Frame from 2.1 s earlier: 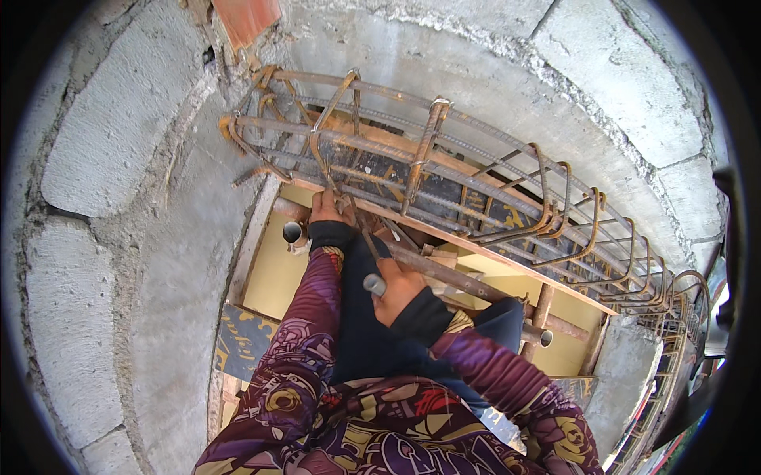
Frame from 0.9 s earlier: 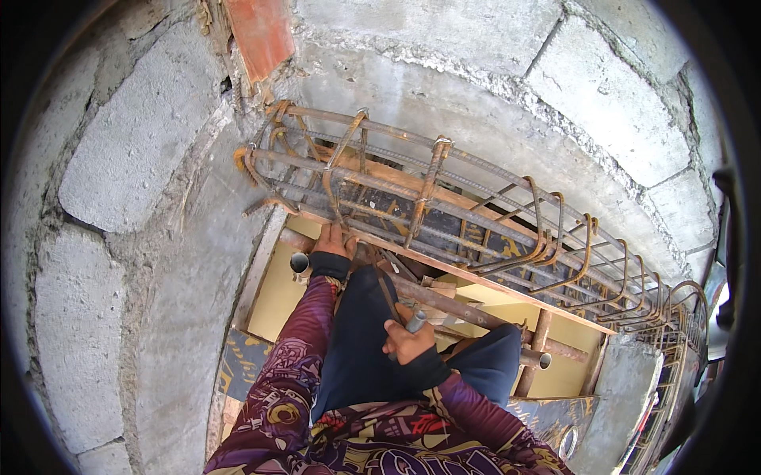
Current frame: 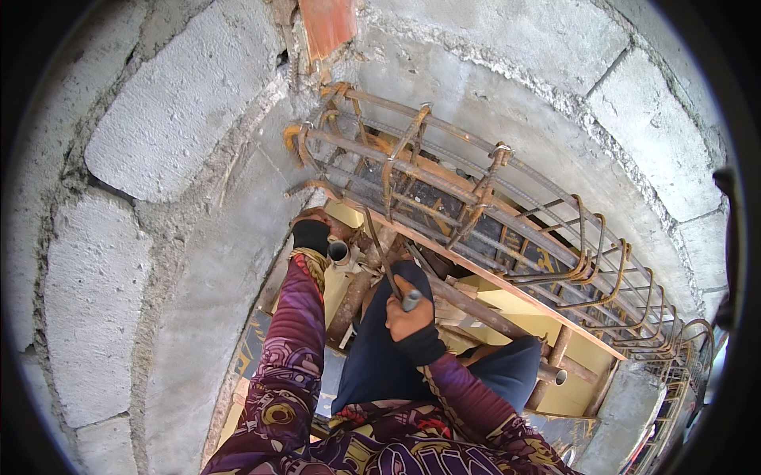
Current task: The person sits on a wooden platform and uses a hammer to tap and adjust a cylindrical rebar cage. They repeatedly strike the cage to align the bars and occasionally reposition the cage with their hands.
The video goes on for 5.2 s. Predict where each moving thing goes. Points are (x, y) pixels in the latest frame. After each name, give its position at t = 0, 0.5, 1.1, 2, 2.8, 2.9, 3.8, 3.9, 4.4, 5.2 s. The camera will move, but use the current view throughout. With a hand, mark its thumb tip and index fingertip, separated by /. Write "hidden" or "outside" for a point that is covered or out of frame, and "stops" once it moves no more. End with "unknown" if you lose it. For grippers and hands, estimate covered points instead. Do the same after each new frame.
T-handled metal wire-twisting hook: (388, 267) (366, 256) (359, 255) (356, 253) (363, 255) (365, 253) (389, 270) (387, 269) (387, 266) (366, 269)
left hand: (322, 211)/(323, 209) (332, 209)/(343, 212) (336, 207)/(340, 207) (335, 205)/(337, 208) (337, 206)/(358, 206) (338, 206)/(357, 207) (345, 198)/(348, 206) (345, 199)/(350, 205) (351, 203)/(357, 204) (346, 202)/(348, 204)
right hand: (392, 301)/(398, 279) (359, 305)/(375, 268) (351, 302)/(368, 268) (345, 304)/(362, 270) (355, 283)/(363, 273) (358, 282)/(362, 277) (408, 271)/(403, 281) (411, 271)/(403, 283) (397, 315)/(396, 273) (359, 304)/(365, 277)

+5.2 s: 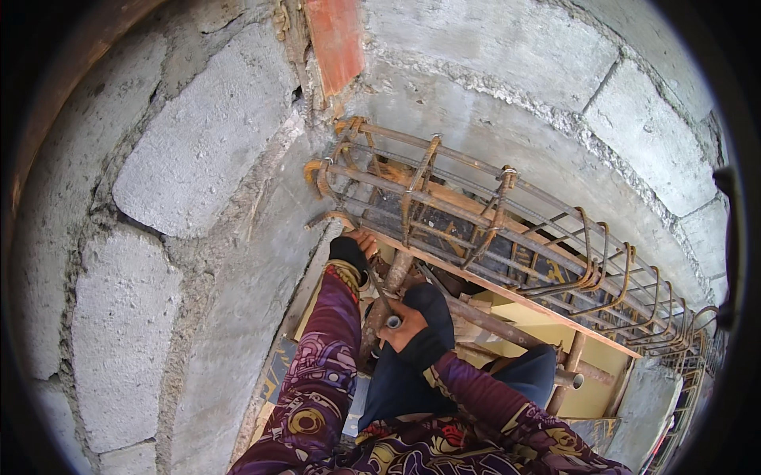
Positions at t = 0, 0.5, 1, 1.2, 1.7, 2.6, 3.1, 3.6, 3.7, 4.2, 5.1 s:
T-handled metal wire-twisting hook: (382, 294) (387, 295) (392, 282) (394, 285) (443, 329) (556, 384) (584, 443) (581, 439) stops
left hand: (356, 230)/(358, 231) (344, 234)/(353, 234) (349, 239)/(338, 228) (354, 240)/(338, 223) (362, 235)/(337, 226) (397, 259)/(390, 255) (451, 307)/(445, 306) (450, 309)/(443, 308) (447, 306)/(440, 305) (471, 324)/(462, 315) (542, 395)/(571, 360)
right hand: (378, 329)/(382, 302) (389, 322)/(380, 310) (396, 313)/(398, 301) (404, 314)/(403, 299) (456, 372)/(456, 347) (542, 423)/(540, 404) (543, 444)/(556, 452) (546, 430)/(551, 444) (551, 442)/(547, 451) (535, 458)/(528, 462) (579, 410)/(576, 409)

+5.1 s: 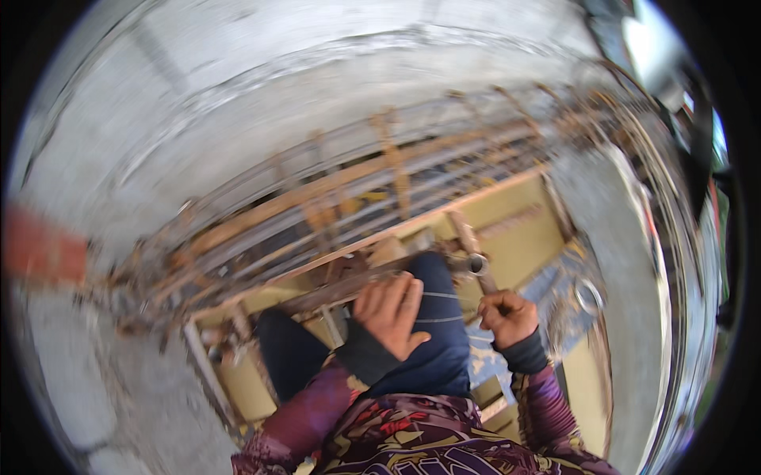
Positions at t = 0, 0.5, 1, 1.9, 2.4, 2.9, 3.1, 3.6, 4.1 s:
thin folded tie wire: (442, 308) (358, 353) (355, 382) (344, 375) (302, 357) (232, 309) (246, 292) hidden hidden
left hand: (420, 334)/(410, 284) (354, 368)/(343, 352) (337, 393)/(344, 384) (325, 388)/(331, 384) (304, 371)/(312, 370) (238, 310)/(244, 311) (249, 294)/(254, 296) (252, 293)/(255, 294) (236, 295)/(236, 296)
right hand: (487, 307)/(484, 306) (377, 357)/(366, 337) (377, 381)/(368, 371) (362, 367)/(368, 362) (305, 337)/(310, 331) (337, 328)/(344, 313) (418, 321)/(423, 314) (501, 313)/(507, 311) (506, 332)/(518, 324)

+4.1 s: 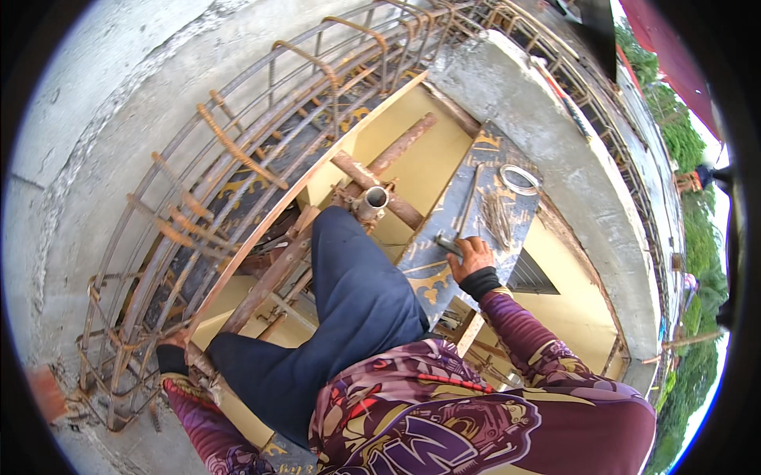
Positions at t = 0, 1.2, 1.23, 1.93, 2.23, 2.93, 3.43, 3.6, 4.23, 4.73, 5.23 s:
T-handled metal wire-twisting hook: (465, 211) (175, 409) (182, 411) (228, 370) (234, 364) (222, 364) (233, 350) (221, 350) (172, 414) (187, 417) (272, 325)
left hand: (186, 330)/(188, 331) (197, 326)/(197, 329) (197, 324)/(197, 327) (198, 323)/(198, 326) (192, 324)/(196, 326) (214, 311)/(217, 307) (218, 301)/(218, 306) (217, 296)/(220, 300) (217, 304)/(217, 297) (209, 292)/(222, 297) (212, 292)/(222, 291)
right hand: (450, 254)/(459, 242) (373, 315)/(362, 313) (358, 327)/(346, 324) (264, 350)/(268, 358) (264, 360)/(269, 367) (279, 362)/(275, 365) (300, 326)/(293, 320) (297, 317)/(292, 305) (300, 336)/(292, 328) (315, 345)/(284, 323) (335, 302)/(336, 293)

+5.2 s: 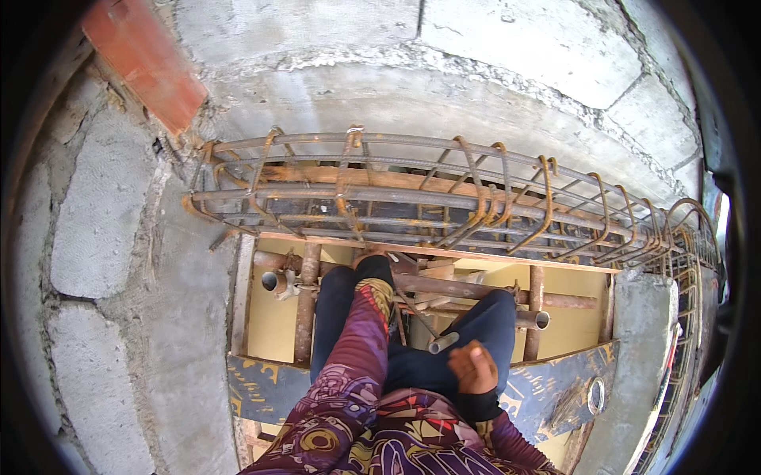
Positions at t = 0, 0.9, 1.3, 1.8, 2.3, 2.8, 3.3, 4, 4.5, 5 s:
T-handled metal wire-twisting hook: (419, 316) (420, 326) (399, 319) (391, 310) (441, 311) (436, 321) (439, 297) (441, 293) (522, 333) (590, 352)
left hand: (370, 239)/(378, 248) (364, 244)/(379, 248) (361, 245)/(375, 245) (348, 238)/(352, 246) (344, 233)/(352, 234) (348, 243)/(360, 249) (322, 243)/(332, 239) (348, 247)/(338, 234) (348, 254)/(333, 226) (361, 250)/(329, 233)
right hand: (476, 348)/(463, 342) (416, 346)/(416, 330) (415, 346)/(416, 306) (443, 342)/(466, 308) (425, 304)/(403, 299) (409, 314)/(404, 313) (414, 325)/(409, 315) (418, 310)/(419, 293) (467, 354)/(460, 342) (543, 391)/(541, 385)

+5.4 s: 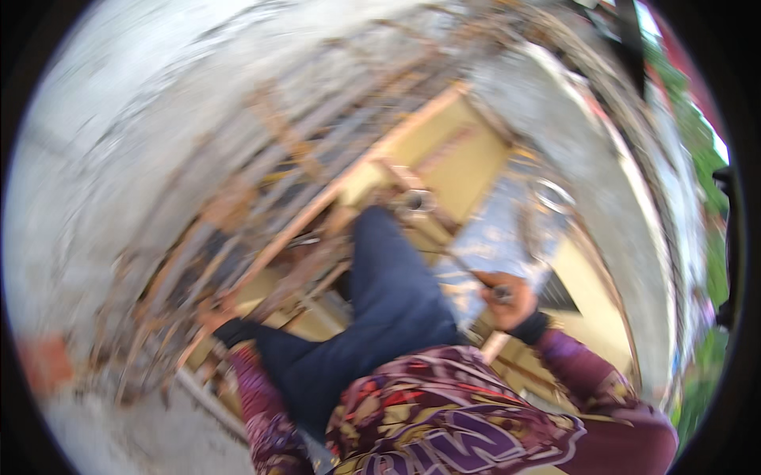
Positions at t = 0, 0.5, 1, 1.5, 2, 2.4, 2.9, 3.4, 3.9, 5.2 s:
T-handled metal wire-twisting hook: (471, 272) (526, 215) (514, 194) stops
left hand: (223, 289)/(212, 296) (223, 292)/(206, 296) (209, 236)/(175, 228) (230, 196)/(189, 187) (219, 197)/(192, 188) (219, 196)/(192, 185) (210, 200)/(179, 184) (203, 200)/(177, 186) (207, 197)/(183, 184) (194, 209)/(174, 192)
right hand: (481, 290)/(477, 274) (505, 237)/(526, 216) (484, 210)/(511, 200) (490, 211)/(515, 206) (257, 221)/(250, 147) (245, 189)/(229, 172) (219, 188)/(223, 154) (211, 186)/(225, 142) (278, 110)/(293, 107) (397, 28)/(409, 33)

